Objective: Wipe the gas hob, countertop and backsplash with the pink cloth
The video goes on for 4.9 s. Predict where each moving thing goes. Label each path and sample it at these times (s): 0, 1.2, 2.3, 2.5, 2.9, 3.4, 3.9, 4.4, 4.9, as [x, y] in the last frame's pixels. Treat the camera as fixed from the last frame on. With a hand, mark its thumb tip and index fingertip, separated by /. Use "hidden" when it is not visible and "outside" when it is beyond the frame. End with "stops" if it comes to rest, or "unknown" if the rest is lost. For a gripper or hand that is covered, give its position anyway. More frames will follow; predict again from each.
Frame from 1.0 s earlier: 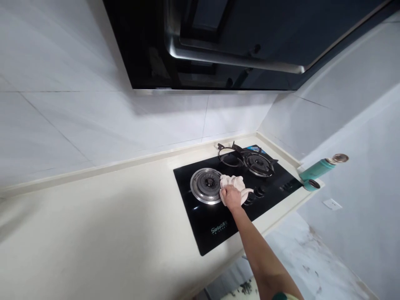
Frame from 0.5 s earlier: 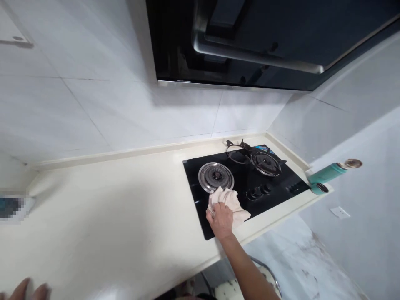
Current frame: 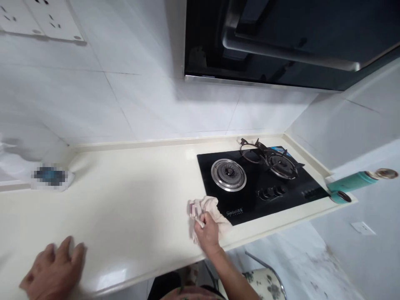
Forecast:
pink cloth: [206, 217] [254, 196] [263, 222] [287, 213] [236, 231] [194, 232] [171, 214] [188, 215] [159, 191]
right hand: [197, 220]/[202, 224] [242, 192]/[252, 187] [261, 226]/[265, 224] [283, 212]/[289, 212] [229, 239]/[234, 235] [194, 240]/[196, 228] [163, 227]/[167, 208] [185, 223]/[188, 211] [151, 199]/[158, 185]

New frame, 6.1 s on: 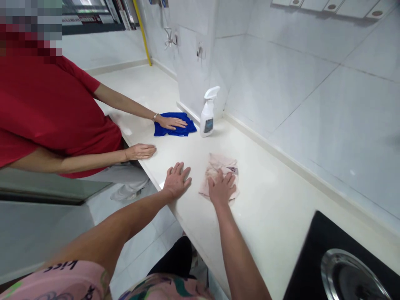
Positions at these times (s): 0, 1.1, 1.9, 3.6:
pink cloth: [219, 177] [214, 183] [234, 179] [182, 196]
left hand: [190, 179]/[189, 169] [191, 183]/[192, 173] [245, 191]/[247, 178] [191, 208]/[194, 191]
right hand: [212, 178]/[221, 171] [271, 231]/[281, 223] unknown

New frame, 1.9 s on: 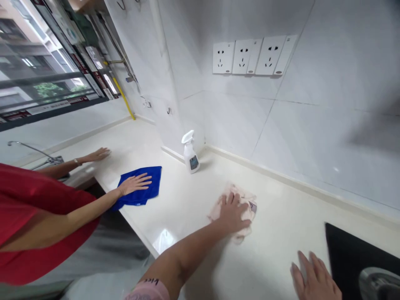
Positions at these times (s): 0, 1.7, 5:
pink cloth: [235, 212] [184, 252] [221, 222]
left hand: [250, 224]/[247, 207] [196, 266]/[196, 240] [231, 222]/[229, 211]

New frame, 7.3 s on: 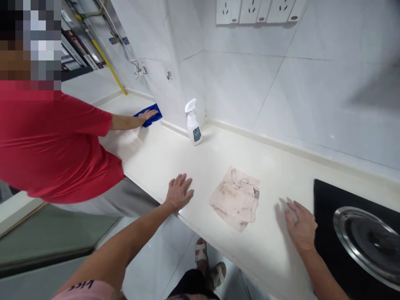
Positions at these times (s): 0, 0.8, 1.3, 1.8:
pink cloth: [236, 198] [210, 220] [283, 273] [282, 246]
right hand: [284, 210]/[282, 203] [206, 249]/[206, 233] outside/[287, 292] [263, 242]/[280, 234]

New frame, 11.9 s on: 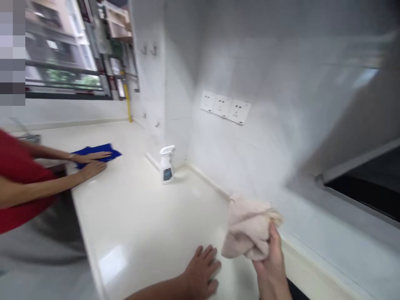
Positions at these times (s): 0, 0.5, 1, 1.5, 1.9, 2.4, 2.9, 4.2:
pink cloth: [250, 228] [227, 244] [210, 256] [204, 269] [206, 276] [210, 286] [210, 255] outside
left hand: [213, 288]/[221, 269] [177, 288]/[181, 275] [133, 228]/[137, 218] [136, 224]/[139, 216] stops

